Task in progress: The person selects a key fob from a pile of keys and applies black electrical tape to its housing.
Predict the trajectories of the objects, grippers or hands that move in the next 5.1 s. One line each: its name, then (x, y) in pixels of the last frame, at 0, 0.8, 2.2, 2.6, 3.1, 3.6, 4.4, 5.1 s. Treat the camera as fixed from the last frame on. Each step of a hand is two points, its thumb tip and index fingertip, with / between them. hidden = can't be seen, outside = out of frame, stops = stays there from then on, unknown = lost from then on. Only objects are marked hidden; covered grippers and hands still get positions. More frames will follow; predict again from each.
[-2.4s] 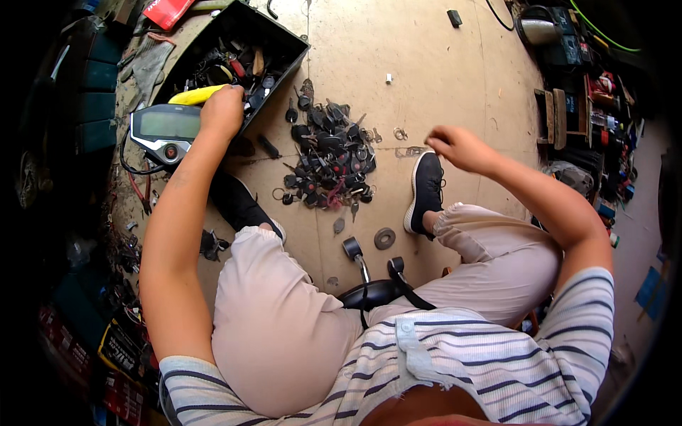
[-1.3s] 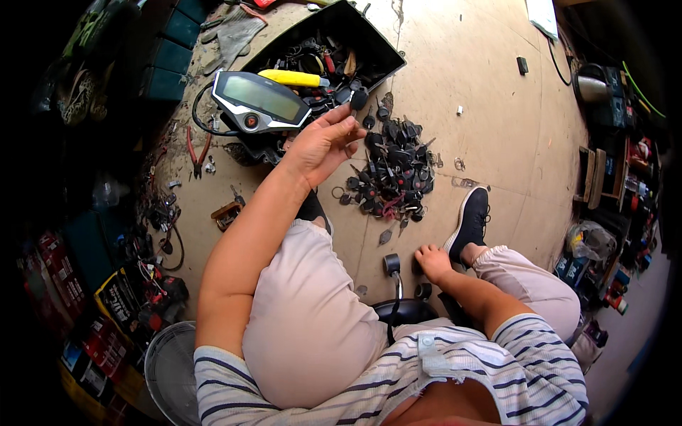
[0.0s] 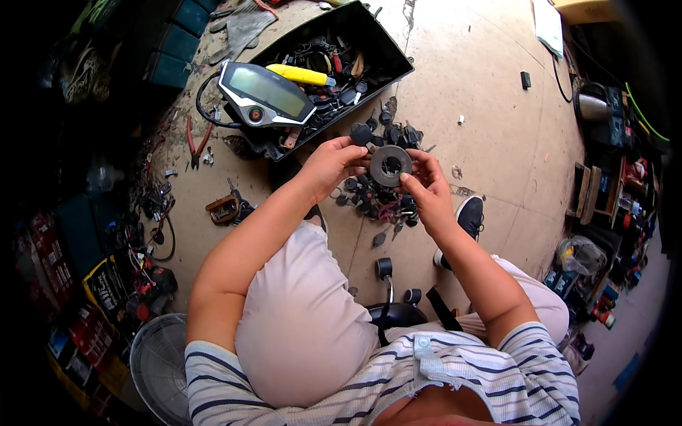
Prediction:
dark gray ring magnet: (391, 166) (465, 284) (503, 246) (497, 229) (500, 230) (505, 228) (465, 249) (466, 269)
bunch of black-headed keys: (245, 211) (252, 220) (362, 82) (428, 171) (435, 216) (436, 229) (444, 205) (425, 203)
left hand: (367, 146)/(368, 146) (258, 212)/(242, 209) (349, 78)/(365, 68) (430, 160)/(444, 158) (447, 219)/(452, 212) (443, 236)/(442, 226) (451, 197)/(455, 192) (432, 180)/(426, 174)
right hand: (403, 176)/(407, 153) (470, 303)/(469, 288) (510, 252)/(500, 245) (503, 233)/(490, 232) (505, 234)/(493, 228) (511, 234)/(500, 231) (463, 269)/(463, 256) (471, 290)/(470, 275)

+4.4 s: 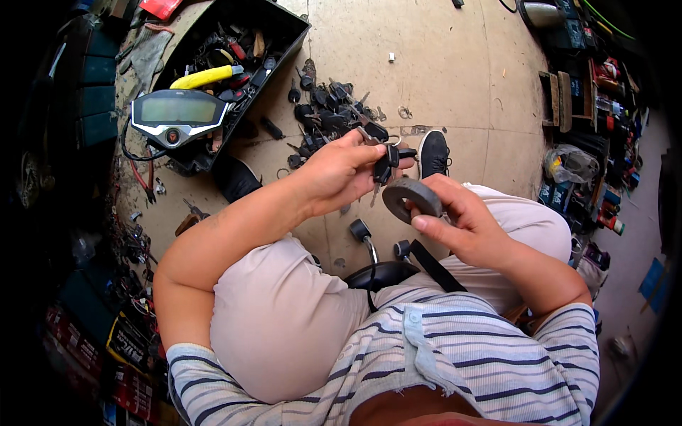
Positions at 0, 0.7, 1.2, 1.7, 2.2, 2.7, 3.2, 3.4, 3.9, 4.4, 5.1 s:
dark gray ring magnet: (412, 201) (418, 225) (441, 185) (432, 185) (424, 190) (431, 197) (430, 198) (430, 198) (436, 184) (447, 171) (453, 172)
bunch of black-headed keys: (384, 157) (366, 159) (380, 164) (367, 161) (379, 159) hidden hidden hidden hidden hidden hidden
black and silver key fob with keys: hidden hidden hidden hidden hidden hidden hidden hidden (300, 52) (365, 154) (345, 142)
left hand: (384, 146)/(391, 139) (363, 134)/(357, 129) (399, 182)/(409, 145) (376, 144)/(377, 130) (380, 147)/(381, 127) (347, 125)/(342, 112) (267, 79)/(257, 70) (268, 84)/(258, 76) (301, 69)/(303, 50) (376, 136)/(382, 143) (346, 143)/(346, 133)
right hand: (417, 224)/(414, 209) (429, 248)/(424, 232) (451, 193)/(439, 188) (440, 195)/(431, 191) (429, 203)/(425, 199) (438, 208)/(432, 203) (439, 210)/(431, 205) (438, 209)/(431, 203) (443, 195)/(437, 192) (456, 179)/(445, 178) (465, 177)/(453, 175)

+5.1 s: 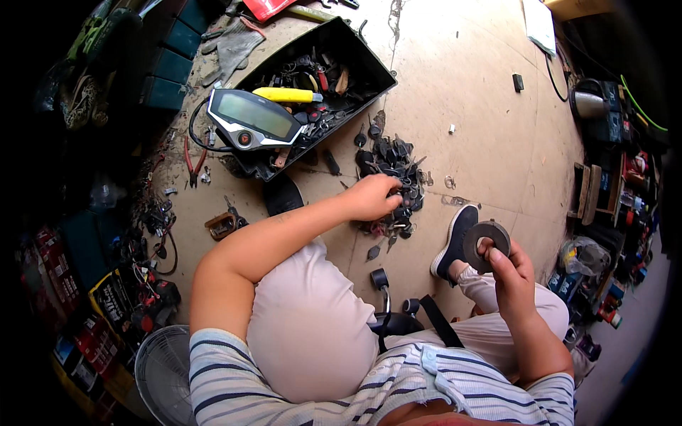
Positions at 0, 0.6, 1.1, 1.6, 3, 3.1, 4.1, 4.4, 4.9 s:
dark gray ring magnet: (486, 246) (478, 255) (468, 263) (496, 242) (515, 231) (517, 230) (466, 250) (473, 248) (421, 261)
black and silver key fob with keys: (396, 196) (379, 202) (379, 202) (379, 202) hidden hidden hidden hidden hidden
black and cream key fob with keys: hidden hidden hidden (421, 146) (405, 253) (405, 253) (449, 220) (442, 205) (426, 181)
single black-headed key: hidden hidden hidden hidden (446, 226) (446, 226) (435, 189) (422, 175) (413, 159)
left hand: (397, 197)/(398, 188) (366, 95)/(366, 80) (353, 82)/(346, 79) (390, 112)/(401, 115) (437, 233)/(445, 233) (436, 233)/(445, 232) (436, 202)/(437, 191) (424, 189)/(425, 177) (410, 175)/(412, 161)
right hand: (495, 252)/(485, 249) (489, 268)/(479, 259) (479, 268)/(470, 261) (489, 248)/(479, 242) (507, 232)/(490, 225) (508, 232)/(491, 225) (461, 255)/(455, 258) (468, 255)/(462, 255) (420, 268)/(426, 265)

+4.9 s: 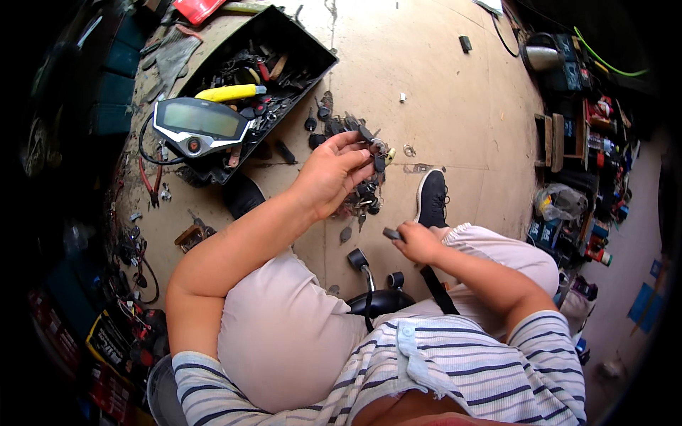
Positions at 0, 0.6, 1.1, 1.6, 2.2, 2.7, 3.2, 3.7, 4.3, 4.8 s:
dark gray ring magnet: (393, 234) (372, 233) stops
black and cream key fob with keys: (382, 152) (377, 154) (427, 203) (413, 206) (393, 183) (391, 188) (389, 193) (388, 197) (394, 191) (387, 176)
single black-headed key: (364, 133) (366, 128) (430, 183) (431, 173) (425, 191) (419, 195) (418, 200) (414, 198) (418, 191) (420, 183)
left hand: (364, 150)/(364, 136) (359, 145)/(358, 134) (414, 199)/(418, 180) (413, 198)/(412, 173) (406, 187)/(408, 179) (401, 192)/(402, 185) (391, 206)/(402, 202) (394, 197)/(398, 190) (395, 197)/(396, 189) (407, 188)/(402, 176)
right hand: (395, 241)/(400, 237) (389, 210)/(388, 204) (421, 210)/(423, 183) (435, 182)/(427, 181) (423, 197)/(420, 194) (419, 196)/(419, 202) (419, 200)/(417, 199) (416, 204)/(411, 197) (424, 194)/(419, 190) (423, 190)/(420, 186)

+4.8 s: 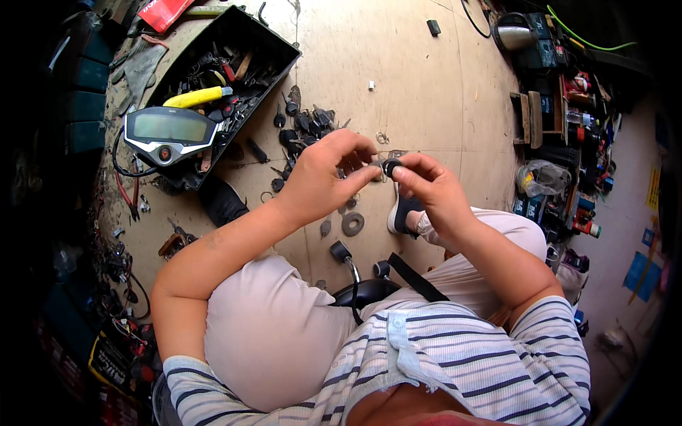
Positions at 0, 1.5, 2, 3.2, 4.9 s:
dark gray ring magnet: (353, 224) (353, 224) (353, 224) (353, 224) (390, 237)
black and cream key fob with keys: (360, 165) (307, 124) stops
single black-headed key: (392, 168) (375, 179) (373, 178) (217, 224) hidden
left hand: (378, 174)/(372, 163) (370, 173)/(369, 171) (369, 177)/(367, 172) (226, 226)/(212, 221) (260, 83)/(260, 79)
right hand: (396, 175)/(393, 171) (392, 184)/(389, 167) (400, 167)/(391, 171) (395, 229)/(393, 220) (383, 231)/(377, 225)

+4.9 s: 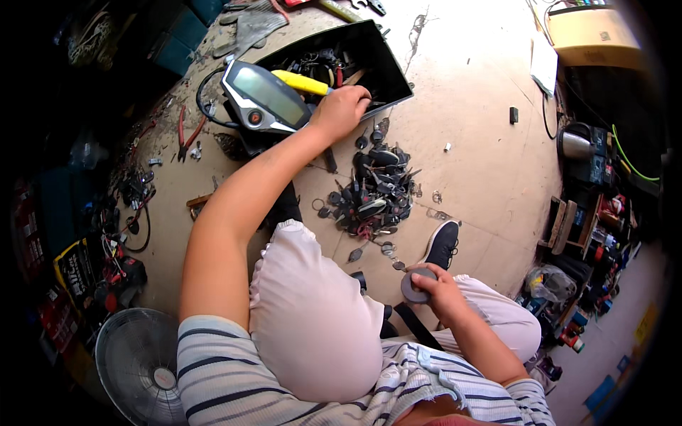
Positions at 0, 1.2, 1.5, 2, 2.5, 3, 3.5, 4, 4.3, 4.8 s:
dark gray ring magnet: (419, 285) (408, 261) (409, 262) (431, 232) (428, 234) (403, 250) (400, 251) (417, 245) (407, 258) (407, 261)
small bunch of keys with silver blades: hidden (388, 214) (387, 215) (378, 235) (375, 210) (378, 200) (386, 209) (376, 202) (391, 191) hidden
left hand: (367, 102)/(367, 97) (384, 227)/(397, 218) (388, 221)/(388, 209) (392, 231)/(403, 235) (388, 195)/(400, 192) (389, 184)/(398, 180) (398, 187)/(406, 181) (378, 187)/(382, 180) (398, 196)/(388, 179) (374, 98)/(374, 94)
right hand: (414, 278)/(410, 271) (404, 256)/(400, 239) (404, 258)/(400, 239) (431, 225)/(430, 219) (431, 226)/(426, 225) (404, 245)/(403, 243) (401, 245)/(399, 243) (420, 237)/(417, 238) (409, 252)/(406, 254) (408, 255)/(408, 259)

